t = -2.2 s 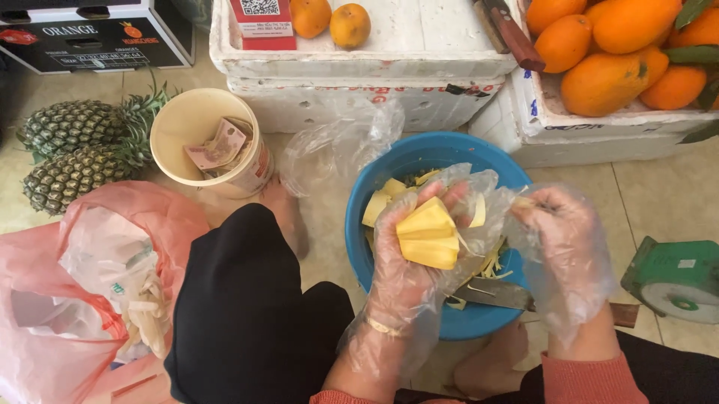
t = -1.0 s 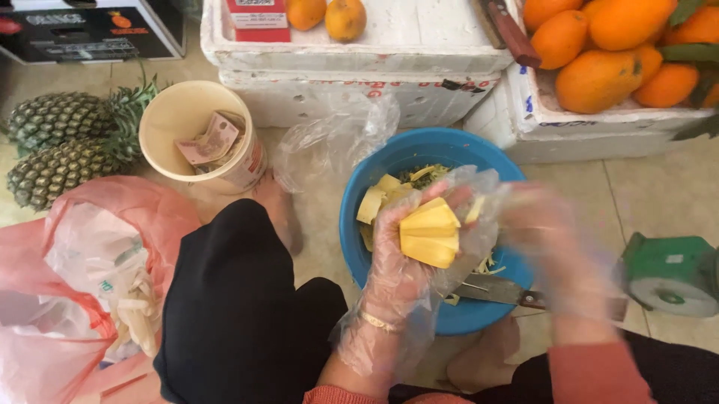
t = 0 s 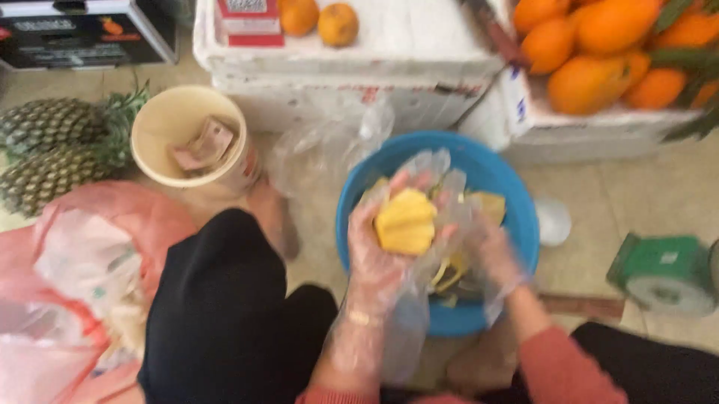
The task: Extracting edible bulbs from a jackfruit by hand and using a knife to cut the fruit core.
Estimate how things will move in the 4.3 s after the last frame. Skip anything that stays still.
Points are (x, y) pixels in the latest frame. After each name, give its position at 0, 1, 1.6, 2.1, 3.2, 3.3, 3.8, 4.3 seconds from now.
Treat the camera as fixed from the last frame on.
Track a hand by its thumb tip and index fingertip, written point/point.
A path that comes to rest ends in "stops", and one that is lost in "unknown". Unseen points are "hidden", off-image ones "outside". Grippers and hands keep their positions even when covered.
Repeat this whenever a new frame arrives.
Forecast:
yellow jackfruit bulb: (406, 222) (382, 196) (438, 227) (450, 218) (501, 241) (504, 243) (495, 240) (480, 238)
clump of pale jackfruit fibers: hidden hidden hidden hidden (533, 248) (536, 250) (528, 245) (523, 219)
left hand: (370, 189)/(400, 159) (344, 184)/(379, 157) (414, 184)/(422, 154) (395, 212)/(402, 170) (524, 286)/(455, 170) (528, 285)/(458, 168) (513, 276)/(449, 168) (468, 254)/(445, 165)
right hand: (465, 222)/(464, 191) (429, 246)/(434, 221) (471, 239)/(493, 133) (475, 237)/(538, 160) (538, 273)/(558, 193) (545, 271)/(566, 184) (536, 266)/(547, 182) (551, 223)/(577, 163)

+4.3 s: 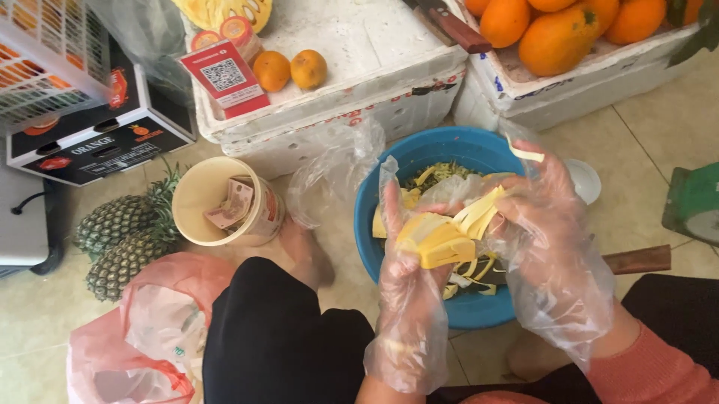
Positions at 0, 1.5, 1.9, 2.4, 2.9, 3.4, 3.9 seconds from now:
yellow jackfruit bulb: (435, 241) (428, 250) (432, 247) (429, 255) stops
left hand: (418, 260)/(394, 181) (413, 261)/(392, 178) (380, 225)/(402, 177) (405, 224)/(405, 184) (412, 227)/(401, 184) (412, 229)/(404, 188) (402, 229)/(395, 190)
right hand: (505, 210)/(518, 146) (491, 212)/(504, 165) (469, 244)/(471, 218) (451, 256)/(440, 235) (448, 259)/(441, 245) (453, 251)/(448, 241) (445, 252)/(438, 235)

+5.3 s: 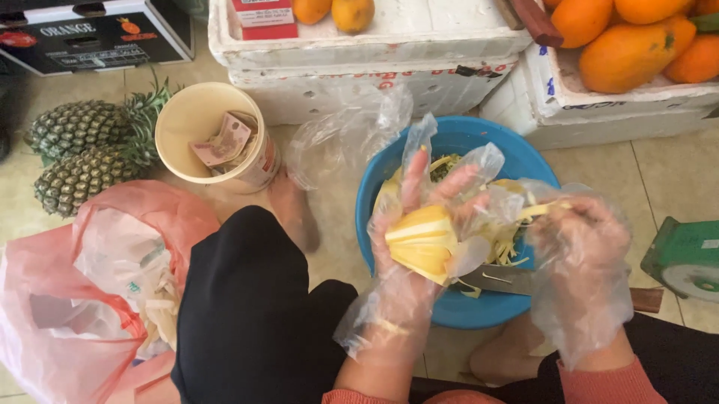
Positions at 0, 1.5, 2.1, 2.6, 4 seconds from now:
yellow jackfruit bulb: (424, 242) (460, 237) (460, 240) (456, 236) (412, 216)
left hand: (395, 210)/(427, 153) (444, 195)/(456, 159) (448, 193)/(460, 158) (443, 197)/(451, 153) (380, 194)/(389, 147)
right hand: (551, 218)/(556, 206) (488, 238)/(472, 216) (493, 233)/(476, 214) (505, 210)/(508, 199) (501, 233)/(504, 186)

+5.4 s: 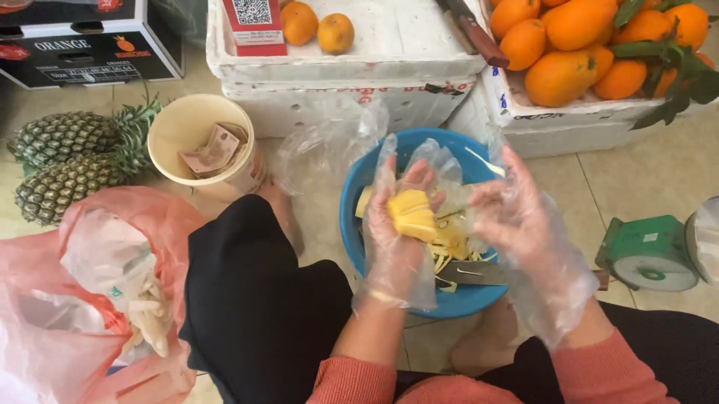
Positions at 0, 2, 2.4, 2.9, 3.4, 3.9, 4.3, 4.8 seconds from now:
yellow jackfruit bulb: (412, 215) (718, 274) hidden hidden hidden hidden hidden hidden
left hand: (384, 185)/(390, 158) (377, 159)/(425, 179) (495, 214)/(457, 162) (411, 213)/(334, 174) (440, 222)/(442, 193) (442, 204)/(441, 201) (423, 222)/(418, 196) (374, 200)/(381, 202)
right hand: (472, 232)/(507, 148) outside outside (474, 238)/(464, 212) (483, 241)/(472, 222) (497, 220)/(536, 154) (419, 262)/(438, 201) (475, 242)/(497, 168)

